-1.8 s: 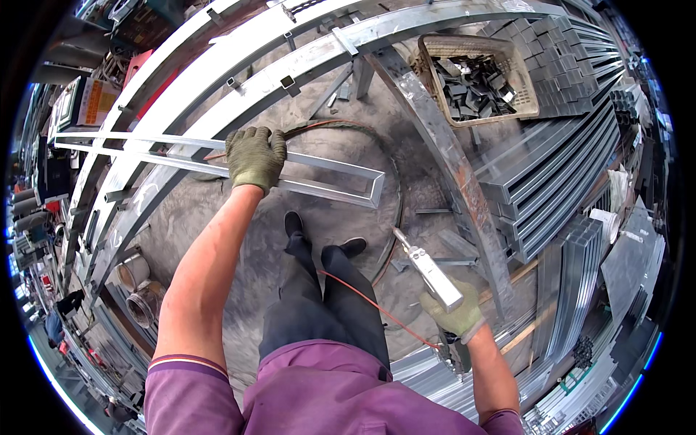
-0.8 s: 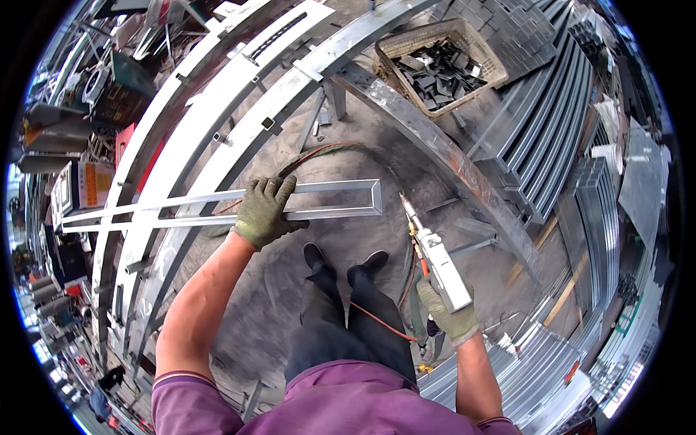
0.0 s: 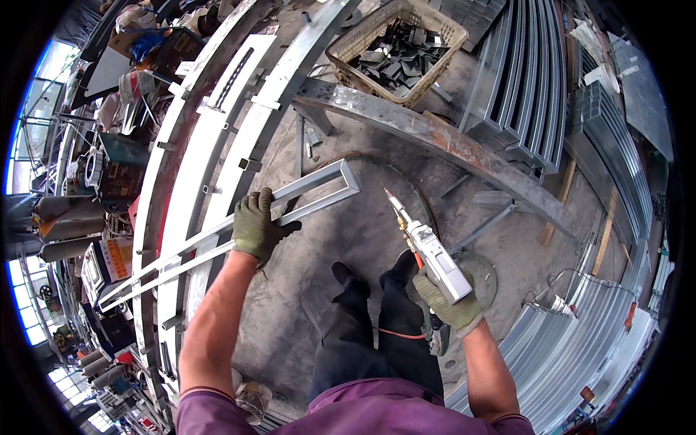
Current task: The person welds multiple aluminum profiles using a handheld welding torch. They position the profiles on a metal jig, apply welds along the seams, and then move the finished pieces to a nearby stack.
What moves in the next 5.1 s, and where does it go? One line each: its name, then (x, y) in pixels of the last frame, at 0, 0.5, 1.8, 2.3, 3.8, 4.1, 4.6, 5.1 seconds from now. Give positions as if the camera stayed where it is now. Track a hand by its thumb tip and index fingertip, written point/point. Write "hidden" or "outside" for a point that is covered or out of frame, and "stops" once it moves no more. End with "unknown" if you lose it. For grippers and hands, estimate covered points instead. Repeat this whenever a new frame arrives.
handheld welding torch: (434, 256) (435, 253) (414, 217) (414, 216) (414, 219) stops
right hand: (417, 284)/(420, 274) (418, 283)/(422, 274) (404, 250)/(404, 242) (404, 251)/(403, 241) (406, 254)/(405, 245) (407, 256)/(405, 245) stops

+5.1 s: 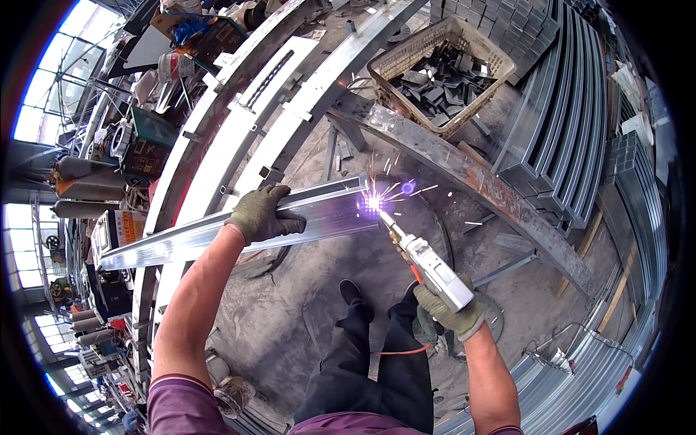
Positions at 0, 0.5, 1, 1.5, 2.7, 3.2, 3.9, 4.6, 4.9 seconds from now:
long rectangular aluminum profile frame: (234, 228) (234, 228) (234, 229) (235, 229) (236, 230) (236, 230) (232, 232) (227, 249) (229, 248)
handheld welding torch: (433, 265) (433, 268) (433, 270) (433, 273) (433, 281) (433, 283) (422, 301) (445, 306) (449, 308)
left hand: (304, 232)/(283, 190) (305, 233)/(284, 188) (304, 233)/(284, 189) (304, 232)/(284, 189) (305, 233)/(284, 189) (305, 232)/(283, 189) (303, 232)/(284, 190) (310, 255)/(290, 213) (308, 255)/(295, 215)
right hand: (417, 299)/(418, 291) (417, 302)/(418, 291) (417, 303)/(419, 291) (418, 304)/(422, 291) (419, 311)/(422, 294) (419, 313)/(422, 297) (415, 319)/(421, 310) (426, 328)/(433, 322) (428, 329)/(435, 325)

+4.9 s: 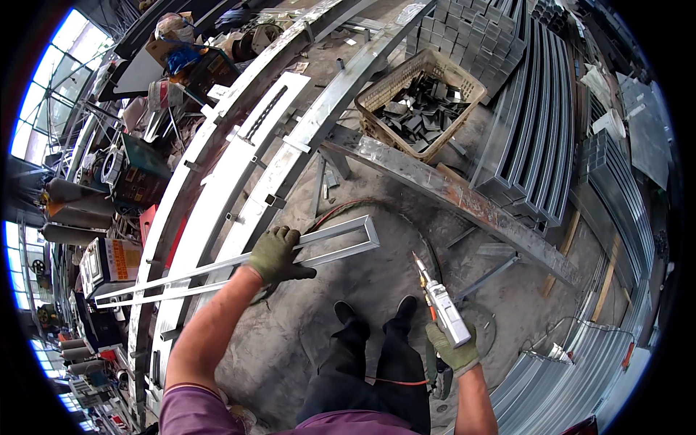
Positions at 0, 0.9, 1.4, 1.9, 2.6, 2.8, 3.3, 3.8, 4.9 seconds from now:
long rectangular aluminum profile frame: (237, 271) (246, 282) stops
handheld welding torch: (444, 308) (444, 306) (439, 291) (425, 273) (422, 266) (422, 266) (420, 265) (420, 266) (422, 271)
left hand: (312, 274)/(297, 238) (302, 282)/(291, 247) (304, 285)/(289, 239) (306, 282)/(291, 240) stops
right hand: (428, 328)/(434, 324) (429, 324)/(433, 321) (425, 318)/(428, 306) (411, 299)/(414, 291) (406, 294)/(410, 287) (405, 293)/(410, 285) (405, 292)/(411, 283) (406, 294)/(411, 284) (409, 297)/(414, 288)

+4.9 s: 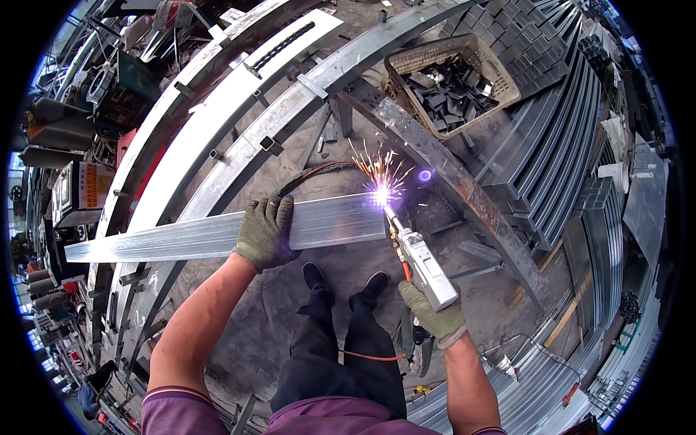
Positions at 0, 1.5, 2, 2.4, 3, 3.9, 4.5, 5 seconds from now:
handheld welding torch: (423, 263) (424, 271) (424, 273) (425, 275) (424, 278) (424, 284) (425, 287) (425, 290)
right hand: (403, 288)/(409, 279) (404, 295)/(410, 286) (403, 298)/(409, 289) (404, 300)/(409, 292) (403, 303)/(410, 293) (404, 307)/(410, 300) (403, 310)/(411, 301) (402, 313)/(409, 305)

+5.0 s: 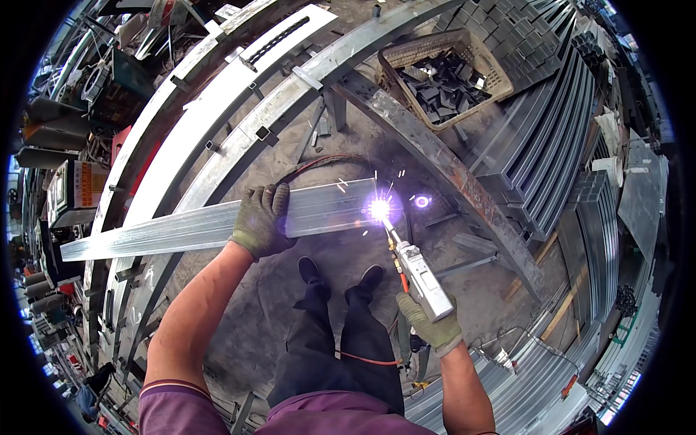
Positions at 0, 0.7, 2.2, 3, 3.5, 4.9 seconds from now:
handheld welding torch: (421, 276) (419, 280) (420, 289) (425, 282) (422, 259) (414, 244)
left hand: (293, 230)/(283, 185) (291, 232)/(283, 184) (291, 232)/(283, 183) (296, 229)/(282, 185) (291, 194)/(279, 195) (291, 195)/(281, 198)
right hand: (399, 300)/(406, 292) (399, 303)/(405, 295) (398, 310)/(405, 302) (405, 304)/(412, 295) (400, 283)/(404, 276) (394, 270)/(399, 262)

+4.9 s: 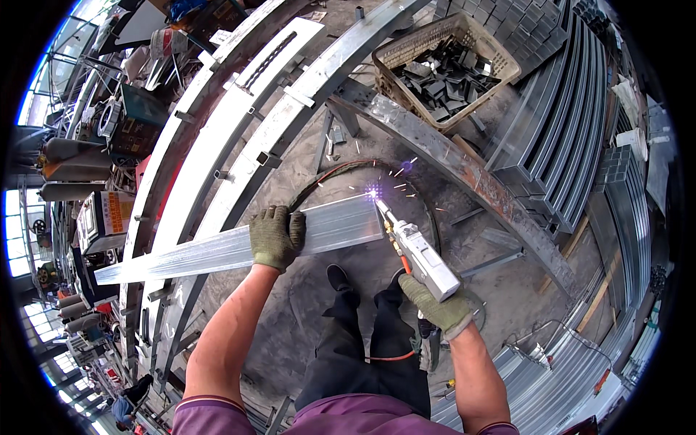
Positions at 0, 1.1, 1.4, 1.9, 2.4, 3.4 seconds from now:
handheld welding torch: (422, 256) (422, 259) (422, 260) (436, 275) (432, 302) (425, 297)
right hand: (402, 284)/(408, 275) (402, 285)/(409, 275) (402, 287)/(409, 279) (414, 299)/(420, 291) (411, 325)/(417, 314) (404, 321)/(412, 313)

